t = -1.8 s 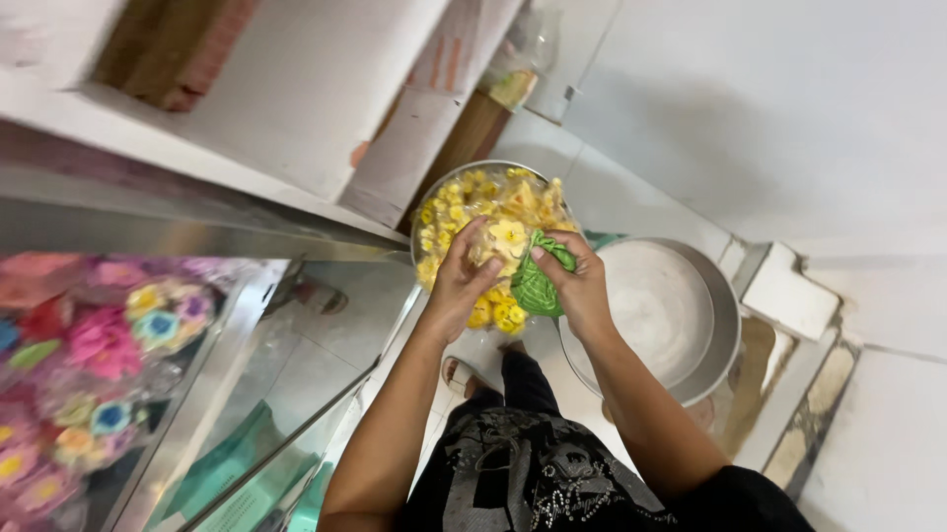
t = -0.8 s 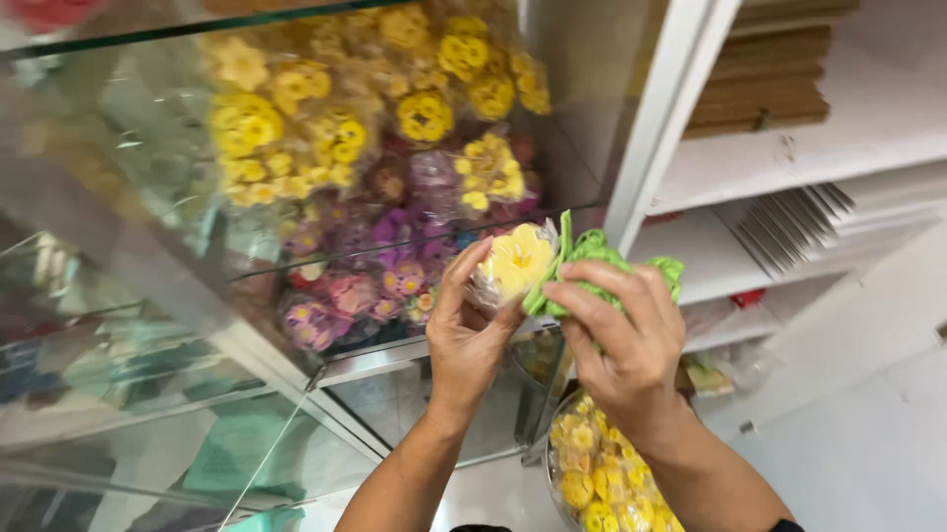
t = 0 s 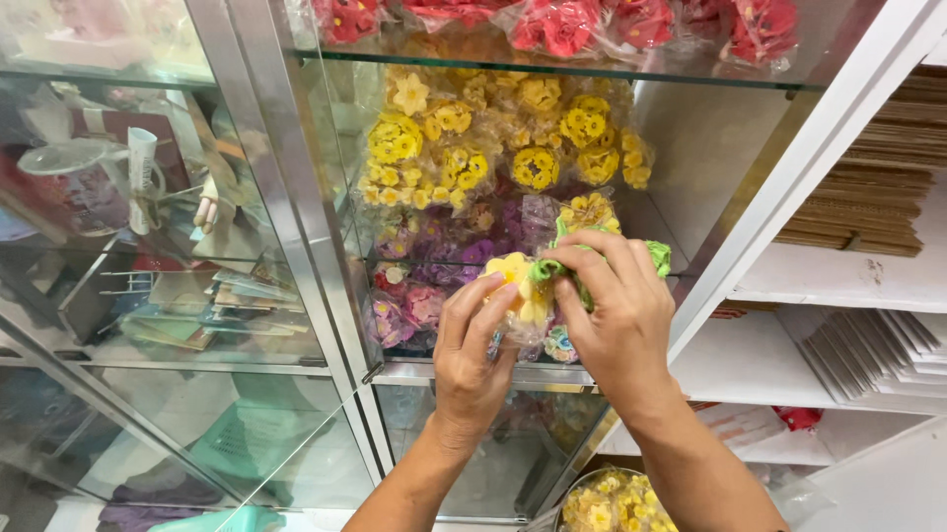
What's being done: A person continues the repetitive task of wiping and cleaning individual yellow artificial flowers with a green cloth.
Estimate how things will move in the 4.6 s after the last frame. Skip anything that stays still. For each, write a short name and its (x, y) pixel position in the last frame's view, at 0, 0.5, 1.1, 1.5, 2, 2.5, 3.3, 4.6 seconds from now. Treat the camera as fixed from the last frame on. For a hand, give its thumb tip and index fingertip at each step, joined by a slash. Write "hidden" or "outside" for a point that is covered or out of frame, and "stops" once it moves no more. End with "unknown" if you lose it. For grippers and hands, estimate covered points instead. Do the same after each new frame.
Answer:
green cloth: (589, 266) (577, 251) (574, 278) (574, 289) (576, 290) (579, 301) (570, 320) (583, 312)
pale yellow wrapped artificial flower: (519, 287) (514, 282) (512, 291) (513, 297) (512, 299) (514, 306) (499, 294) (486, 299)
left hand: (524, 316)/(513, 287) (492, 322)/(508, 288) (496, 323)/(507, 294) (508, 325)/(513, 296) (507, 323)/(512, 302) (508, 331)/(513, 307) (504, 325)/(471, 290) (460, 313)/(468, 294)
right hand: (556, 267)/(545, 254) (552, 261)/(542, 251) (537, 287)/(535, 271) (541, 302)/(534, 293) (541, 303)/(534, 298) (543, 316)/(538, 309) (538, 342)/(528, 334) (587, 289)/(583, 277)

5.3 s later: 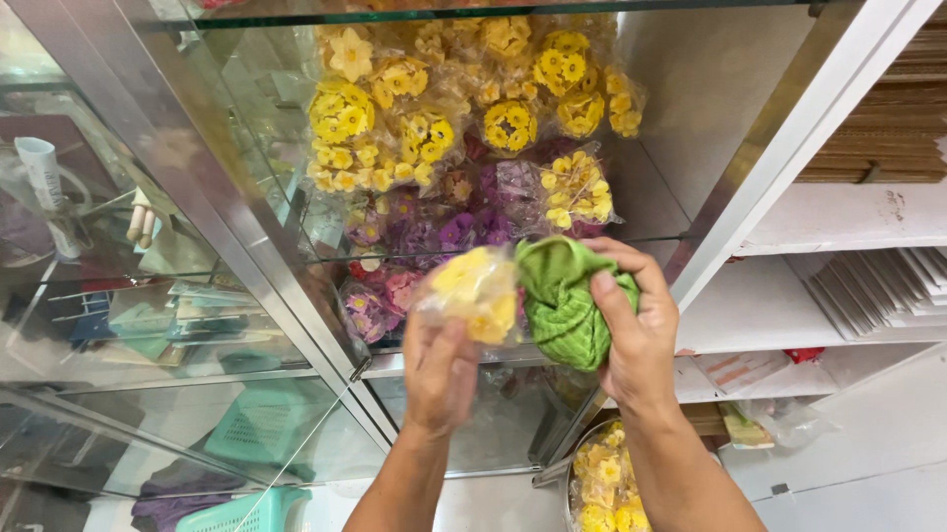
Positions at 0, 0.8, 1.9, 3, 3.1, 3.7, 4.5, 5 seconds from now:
green cloth: (570, 300) (565, 320) (552, 348) (558, 340) (575, 328) (591, 320) (572, 343) (544, 374)
pale yellow wrapped artificial flower: (473, 294) (489, 302) (502, 286) (493, 292) (509, 300) (514, 319) (492, 304) (500, 293)
left hand: (451, 316)/(451, 266) (460, 312)/(485, 268) (486, 302)/(480, 262) (485, 317)/(461, 270) (504, 328)/(483, 279) (506, 343)/(493, 288) (461, 316)/(461, 286) (465, 311)/(471, 286)
right hand: (601, 273)/(595, 258) (537, 368)/(590, 252) (524, 365)/(527, 333) (531, 342)/(539, 315) (550, 323)/(560, 294) (577, 322)/(576, 293) (560, 348)/(562, 326) (523, 374)/(531, 354)

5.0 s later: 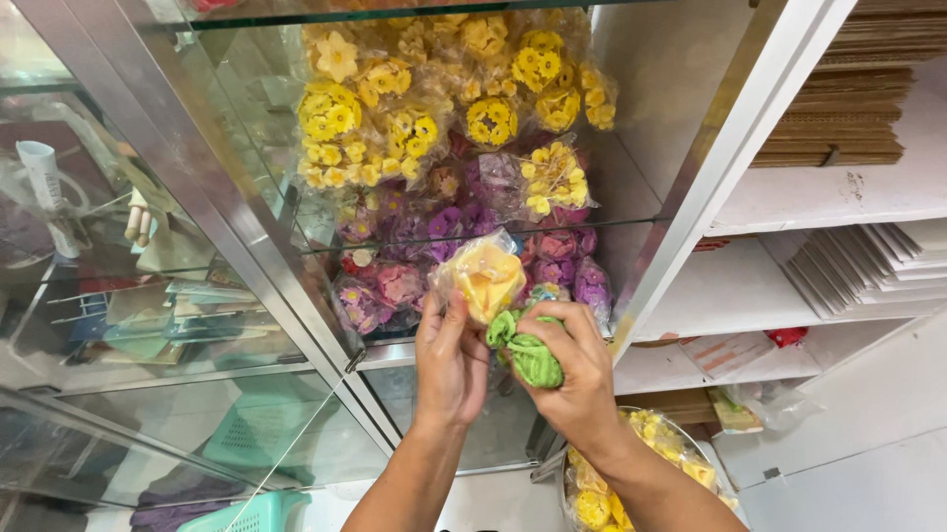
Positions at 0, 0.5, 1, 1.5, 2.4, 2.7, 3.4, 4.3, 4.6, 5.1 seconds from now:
green cloth: (527, 347) (550, 331) (582, 298) (581, 277) (635, 252) (668, 281) (784, 440) outside outside outside
pale yellow wrapped artificial flower: (485, 278) (496, 283) (519, 299) (511, 275) (501, 176) (498, 178) hidden hidden hidden hidden
left hand: (453, 294)/(458, 273) (471, 300)/(471, 277) (506, 321)/(494, 286) (493, 299)/(478, 265) (494, 156)/(474, 178) (485, 143)/(461, 176) (698, 375)/(705, 357) (629, 471)/(603, 423) (617, 469)/(595, 434) (607, 467)/(601, 440)
right hand: (508, 348)/(513, 328) (527, 334)/(539, 310) (584, 302)/(574, 273) (561, 279)/(567, 252) (616, 240)/(635, 225) (646, 272)/(664, 255) (771, 421)/(794, 420) outside outside outside

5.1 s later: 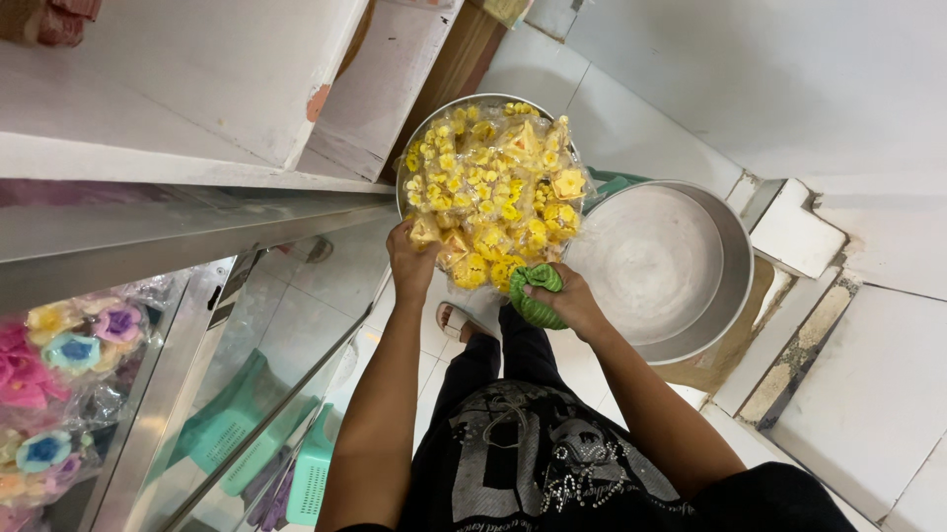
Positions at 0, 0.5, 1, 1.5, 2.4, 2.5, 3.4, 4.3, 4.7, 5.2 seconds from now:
green cloth: (536, 294) (540, 294) (525, 287) (355, 402) hidden hidden hidden hidden outside outside
pale yellow wrapped artificial flower: (425, 232) (430, 242) (428, 253) (325, 378) hidden hidden hidden hidden outside outside
left hand: (438, 247)/(413, 223) (427, 232)/(410, 220) (394, 246)/(407, 231) (344, 399)/(300, 334) outside unknown
right hand: (518, 292)/(532, 278) (518, 293)/(531, 282) (503, 285)/(517, 266) (324, 408)/(309, 383) unknown

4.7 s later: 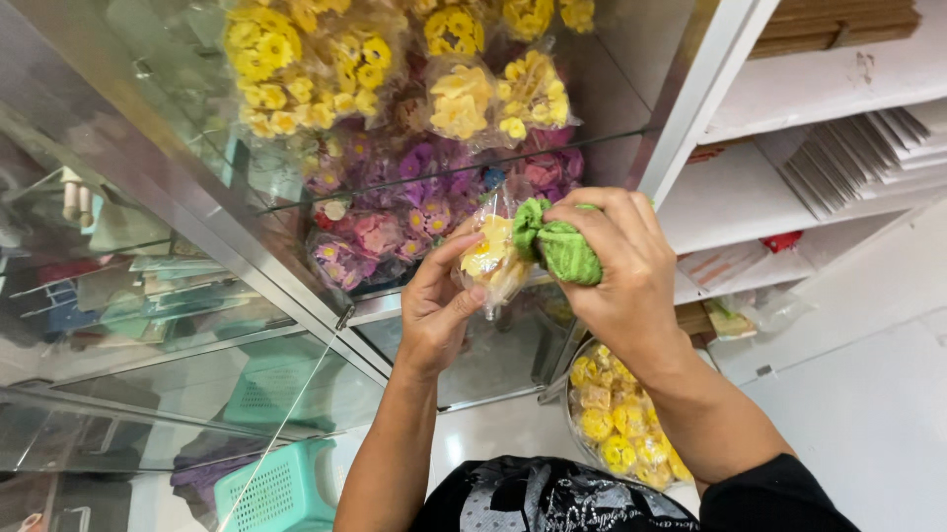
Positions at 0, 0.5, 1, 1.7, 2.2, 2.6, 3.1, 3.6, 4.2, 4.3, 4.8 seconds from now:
green cloth: (559, 244) (554, 259) (550, 258) (529, 297) (566, 262) (568, 249) (571, 252) (563, 248) (589, 234) (594, 239) (575, 249)
left hand: (483, 285)/(469, 234) (484, 286)/(473, 240) (491, 294)/(482, 249) (489, 276)/(476, 233) (463, 258)/(456, 214) (506, 273)/(475, 225) (507, 277)/(468, 237) (502, 271)/(462, 232) (473, 269)/(456, 227) (474, 265)/(464, 224) (486, 266)/(481, 229)
right hand: (552, 248)/(548, 218) (551, 260)/(544, 238) (546, 258)/(538, 236) (525, 300)/(517, 279) (547, 257)/(556, 236) (546, 248)/(557, 221) (555, 249)/(562, 225) (547, 248)/(554, 224) (571, 232)/(581, 207) (575, 235)/(585, 208) (554, 249)/(558, 221)

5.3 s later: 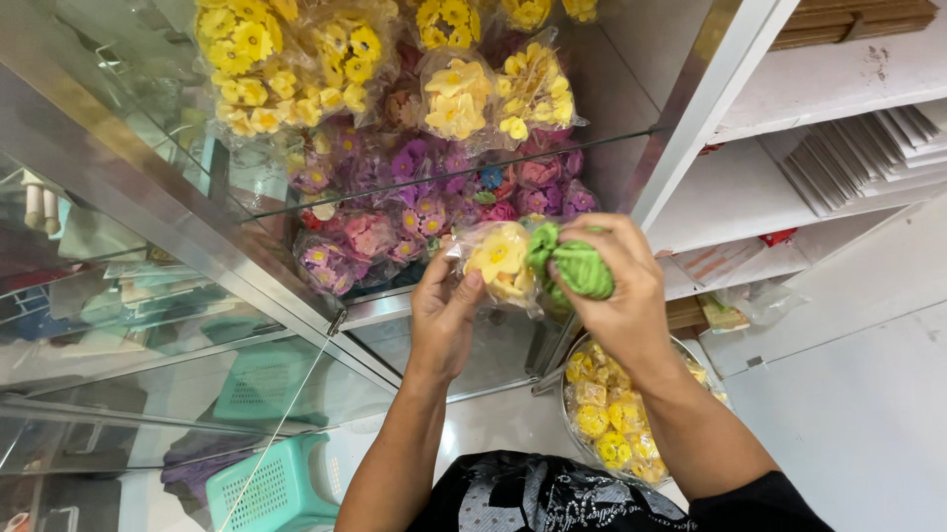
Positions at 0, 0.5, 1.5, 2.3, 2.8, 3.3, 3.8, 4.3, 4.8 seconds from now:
green cloth: (571, 263) (586, 271) (568, 274) (556, 248) (512, 75) outside outside outside (547, 39)
pale yellow wrapped artificial flower: (502, 260) (508, 267) (506, 268) (485, 249) (433, 116) outside outside outside outside
left hand: (475, 266)/(474, 238) (471, 264)/(454, 222) (524, 298)/(498, 238) (488, 274)/(459, 212) (462, 161)/(410, 73) outside outside outside (491, 146)/(463, 80)
right hand: (553, 267)/(558, 245) (563, 265)/(571, 236) (545, 279)/(549, 251) (531, 248)/(539, 221) (501, 101)/(487, 47) outside outside outside (541, 72)/(538, 0)

